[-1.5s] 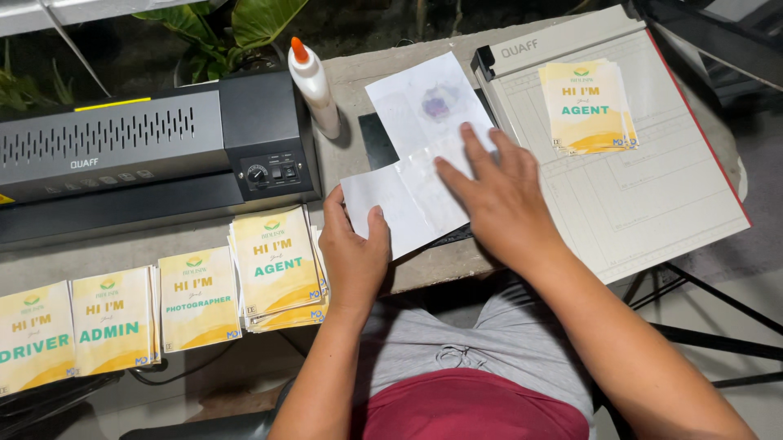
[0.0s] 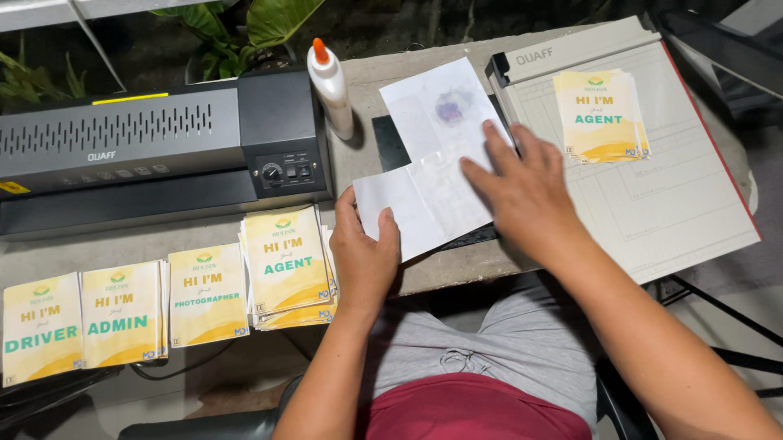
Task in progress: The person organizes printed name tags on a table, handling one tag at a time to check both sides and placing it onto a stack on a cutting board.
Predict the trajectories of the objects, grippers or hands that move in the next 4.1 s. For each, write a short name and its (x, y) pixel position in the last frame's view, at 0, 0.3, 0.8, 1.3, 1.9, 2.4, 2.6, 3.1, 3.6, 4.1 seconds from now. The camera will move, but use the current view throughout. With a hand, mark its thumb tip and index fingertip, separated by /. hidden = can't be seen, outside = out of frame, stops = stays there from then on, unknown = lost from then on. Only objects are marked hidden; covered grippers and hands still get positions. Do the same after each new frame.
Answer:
right hand: (505, 185)/(465, 173) (494, 182)/(462, 171) (499, 191)/(458, 183) (509, 200)/(468, 186) (530, 232)/(496, 216) (523, 210)/(488, 187) (466, 193)/(457, 162) (435, 196)/(439, 165) (437, 186)/(438, 160) (463, 181)/(470, 150)

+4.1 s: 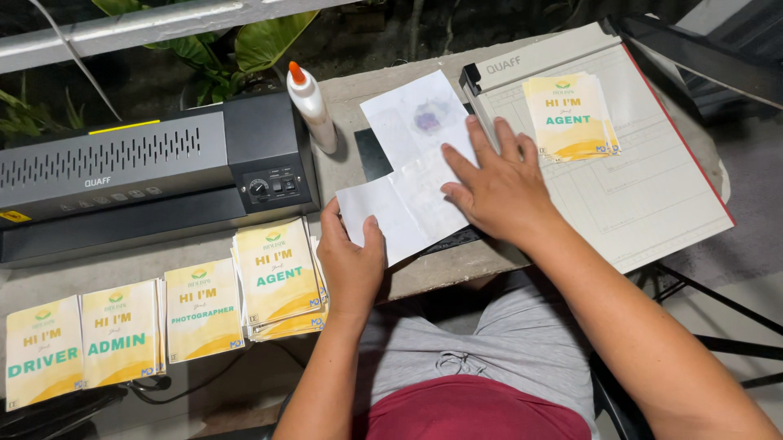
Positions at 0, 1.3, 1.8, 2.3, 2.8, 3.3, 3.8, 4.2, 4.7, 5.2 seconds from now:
foldable yellow AGENT name tag with white back: (407, 209) (404, 208) (406, 206) (414, 203) (433, 290) (449, 311) (437, 288) (451, 300) (455, 297) (466, 308)
left hand: (367, 220)/(339, 198) (365, 219)/(338, 198) (366, 218)/(339, 197) (378, 208)/(359, 187) (383, 282)/(380, 269) (405, 317)/(383, 294) (402, 309)/(375, 281) (407, 312)/(379, 283) (414, 311)/(386, 286) (451, 325)/(401, 287)
right hand: (442, 187)/(448, 157) (486, 155)/(448, 141) (490, 147)/(498, 145) (560, 210)/(562, 249) (516, 247)/(518, 231) (488, 299)/(468, 264) (466, 280)/(451, 249) (463, 299)/(441, 272) stops

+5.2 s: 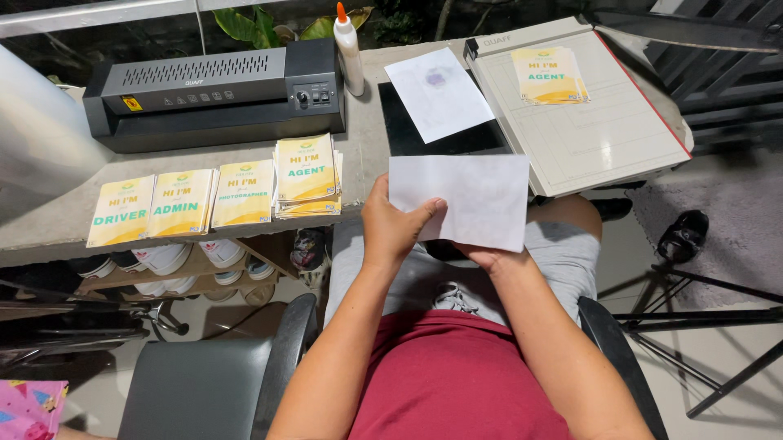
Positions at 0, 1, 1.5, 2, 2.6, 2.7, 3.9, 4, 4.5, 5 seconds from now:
foldable yellow AGENT name tag with white back: (458, 202) (420, 198) (423, 194) (439, 188) (435, 187) (436, 186) (446, 193) (450, 195) (467, 191) (524, 147)
left hand: (442, 201)/(405, 176) (435, 200)/(424, 187) (431, 209)/(425, 179) (365, 169)/(378, 125) (431, 165)/(429, 158) (433, 163)/(430, 157) (430, 158)/(433, 154) (442, 164)/(446, 160) (439, 151)/(448, 149) (490, 111)/(488, 98)
right hand: (459, 195)/(445, 180) (452, 183)/(459, 169) (452, 178)/(460, 163) (459, 169)/(460, 133) (446, 172)/(438, 128) (443, 171)/(437, 126) (493, 161)/(502, 114) (479, 171)/(475, 141) (538, 169)/(530, 146) (638, 133)/(656, 102)

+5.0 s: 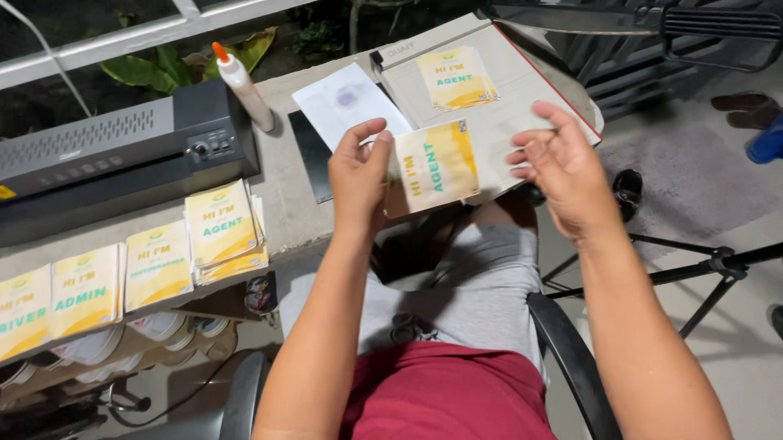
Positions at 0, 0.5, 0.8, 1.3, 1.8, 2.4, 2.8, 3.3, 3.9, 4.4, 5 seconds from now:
foldable yellow AGENT name tag with white back: (431, 169) (494, 144) (503, 154) (493, 148) (499, 109) (500, 124) (481, 131) (477, 129) (483, 132) (484, 129) (516, 117)
left hand: (387, 139)/(384, 125) (444, 132)/(443, 121) (476, 182)/(474, 167) (477, 191)/(478, 175) (464, 170)/(459, 159) (469, 146)/(468, 159) (459, 155)/(452, 172) (465, 188)/(474, 171) (470, 195)/(478, 175) (471, 192)/(476, 173) (461, 184)/(467, 156)
right hand: (530, 142)/(543, 105) (534, 123)/(542, 82) (507, 116)/(501, 85) (488, 108)/(487, 85) (507, 63)/(508, 34) (507, 70)/(513, 43) (535, 103)/(507, 96) (516, 182)/(498, 137) (527, 176)/(522, 126) (503, 167)/(494, 117) (527, 135)/(518, 96)

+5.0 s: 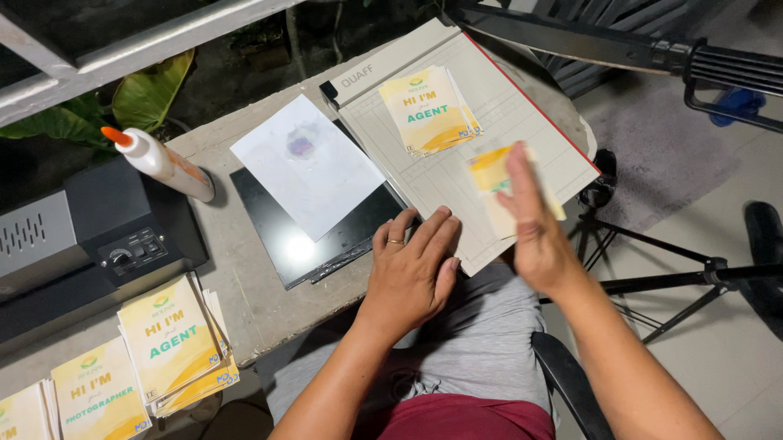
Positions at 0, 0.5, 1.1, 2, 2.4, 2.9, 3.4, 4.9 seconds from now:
foldable yellow AGENT name tag with white back: (515, 189) (521, 190) (475, 212) stops
left hand: (454, 260)/(457, 222) (482, 235)/(492, 197) (479, 269)/(471, 231) (467, 267)/(467, 237) (466, 270)/(468, 237) (461, 272)/(465, 234) (455, 259)/(447, 221) (450, 241)/(440, 204)
right hand: (535, 223)/(513, 154) (620, 201)/(580, 140) (530, 280)/(505, 182) (512, 229)/(504, 159) (496, 245)/(481, 174) (496, 202)/(488, 143) (460, 216)/(441, 156) (475, 166)/(455, 130)

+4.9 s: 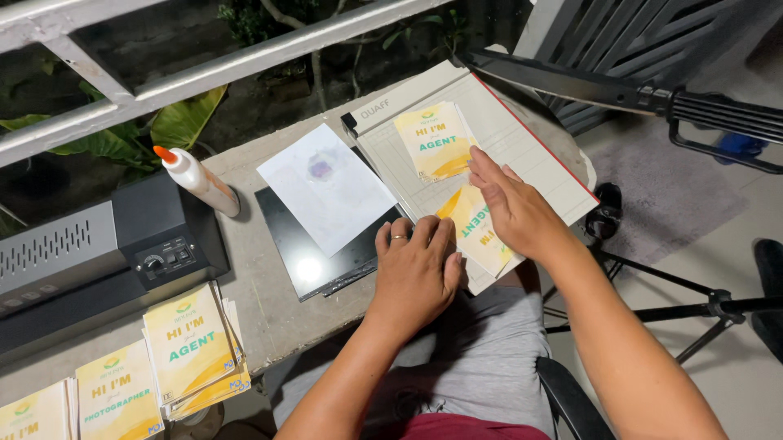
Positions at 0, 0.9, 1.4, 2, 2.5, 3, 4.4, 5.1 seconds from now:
foldable yellow AGENT name tag with white back: (483, 230) (485, 228) (479, 228) (483, 224) (484, 223) (480, 224) (498, 279) (489, 297)
left hand: (457, 257)/(448, 223) (468, 240)/(444, 213) (464, 241)/(442, 211) (465, 241)/(442, 211) (463, 244)/(442, 211) (463, 248)/(441, 211) (504, 280)/(501, 270) (486, 272)/(479, 267)
right hand: (481, 188)/(463, 156) (477, 236)/(461, 178) (472, 200)/(462, 156) (497, 212)/(487, 170) (493, 269)/(480, 212) (522, 267)/(518, 214) (531, 278)/(546, 235) (519, 276)/(532, 236)

